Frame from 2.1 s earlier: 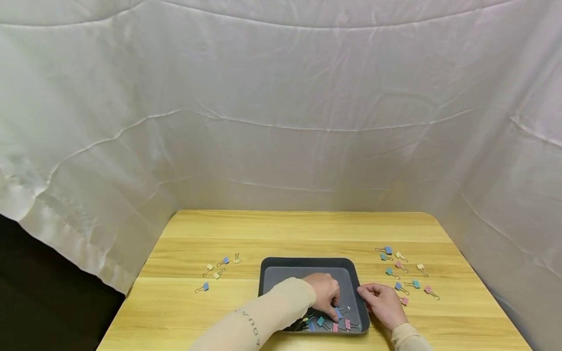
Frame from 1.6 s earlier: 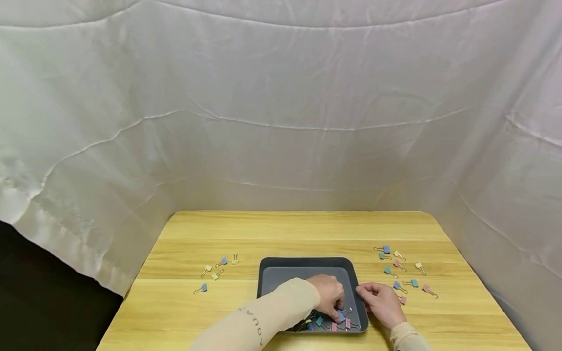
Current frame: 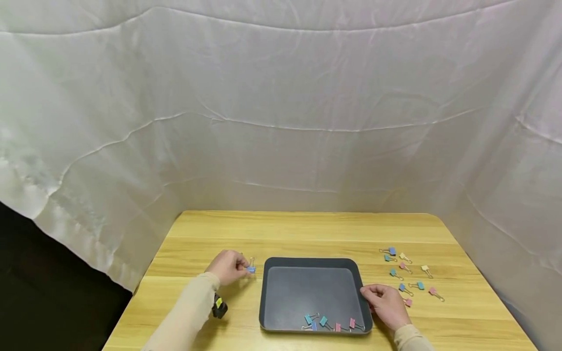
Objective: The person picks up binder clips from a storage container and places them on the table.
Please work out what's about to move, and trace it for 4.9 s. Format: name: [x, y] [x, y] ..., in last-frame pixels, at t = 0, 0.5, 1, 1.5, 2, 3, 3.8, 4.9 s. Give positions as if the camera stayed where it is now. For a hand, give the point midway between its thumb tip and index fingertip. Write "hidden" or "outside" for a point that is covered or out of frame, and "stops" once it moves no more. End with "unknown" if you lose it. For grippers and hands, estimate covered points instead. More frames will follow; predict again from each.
blue binder clip: [251, 270] [233, 287] [230, 288] hidden hidden [229, 289] stops
teal binder clip: [324, 321] [324, 321] [324, 321] [324, 321] [324, 321] [324, 322] [325, 320] [270, 279]
left hand: [249, 272] [232, 290] [230, 292] [250, 277] [285, 274] [326, 315] [325, 322] [267, 281]

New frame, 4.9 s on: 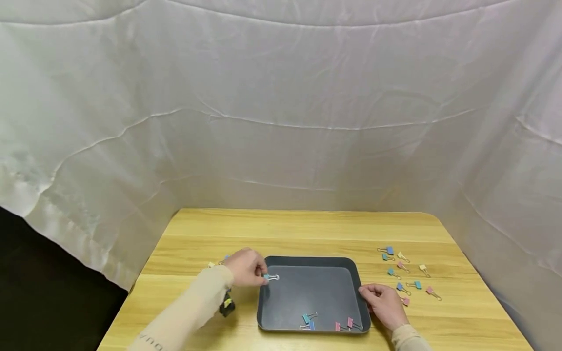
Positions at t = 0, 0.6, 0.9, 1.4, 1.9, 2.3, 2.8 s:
teal binder clip: [267, 278] [210, 294] [200, 302] [197, 305] stops
left hand: [264, 280] [207, 298] [200, 307] [198, 308] [209, 291] [226, 286] [247, 287]
right hand: [360, 289] [361, 289] [360, 288] [361, 289] [361, 289] [361, 288] [361, 275]

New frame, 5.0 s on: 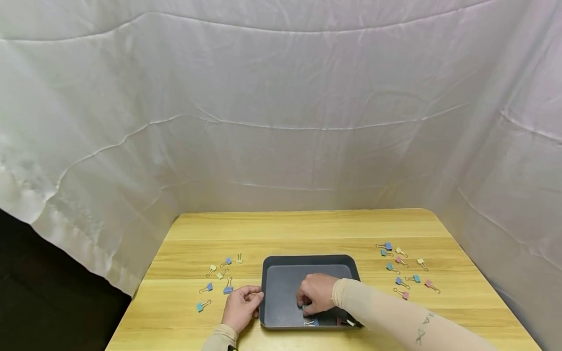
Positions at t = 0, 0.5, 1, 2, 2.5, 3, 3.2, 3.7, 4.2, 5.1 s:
teal binder clip: [305, 308] [304, 297] [304, 300] [371, 254] [372, 259] stops
right hand: [304, 311] [302, 299] [306, 301] [370, 255] [373, 261] [370, 258] [373, 248] [349, 252] [319, 280] [315, 322]

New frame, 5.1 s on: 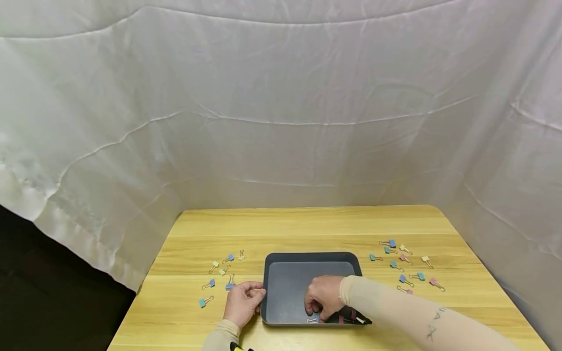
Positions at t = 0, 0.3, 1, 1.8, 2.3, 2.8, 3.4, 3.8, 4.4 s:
blue binder clip: [318, 320] [317, 318] [319, 306] [375, 271] [387, 275] stops
right hand: [316, 319] [319, 319] [323, 306] [380, 272] [391, 276] [386, 270] [352, 276] [342, 297] [348, 312]

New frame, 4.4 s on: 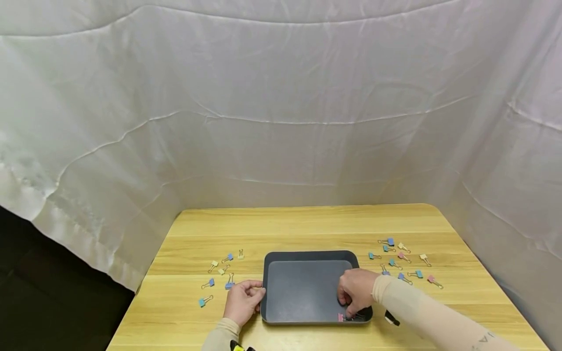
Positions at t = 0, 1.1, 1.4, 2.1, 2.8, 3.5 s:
pink binder clip: hidden hidden hidden [327, 291] [323, 277] [358, 241]
right hand: [348, 310] [355, 311] [351, 311] [329, 293] [324, 278] [358, 241]

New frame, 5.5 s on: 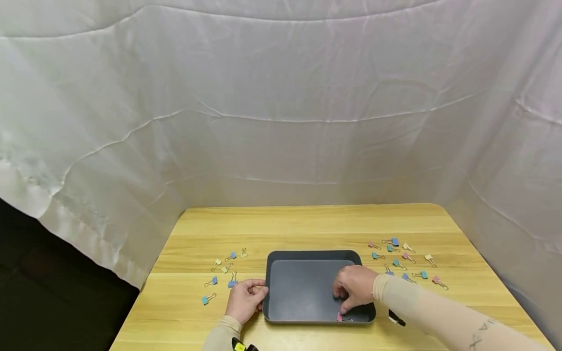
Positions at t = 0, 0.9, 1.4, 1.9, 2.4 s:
pink binder clip: [340, 317] [327, 303] [325, 298] [345, 271] [387, 280]
right hand: [340, 306] [331, 305] [328, 299] [347, 274] [388, 282]

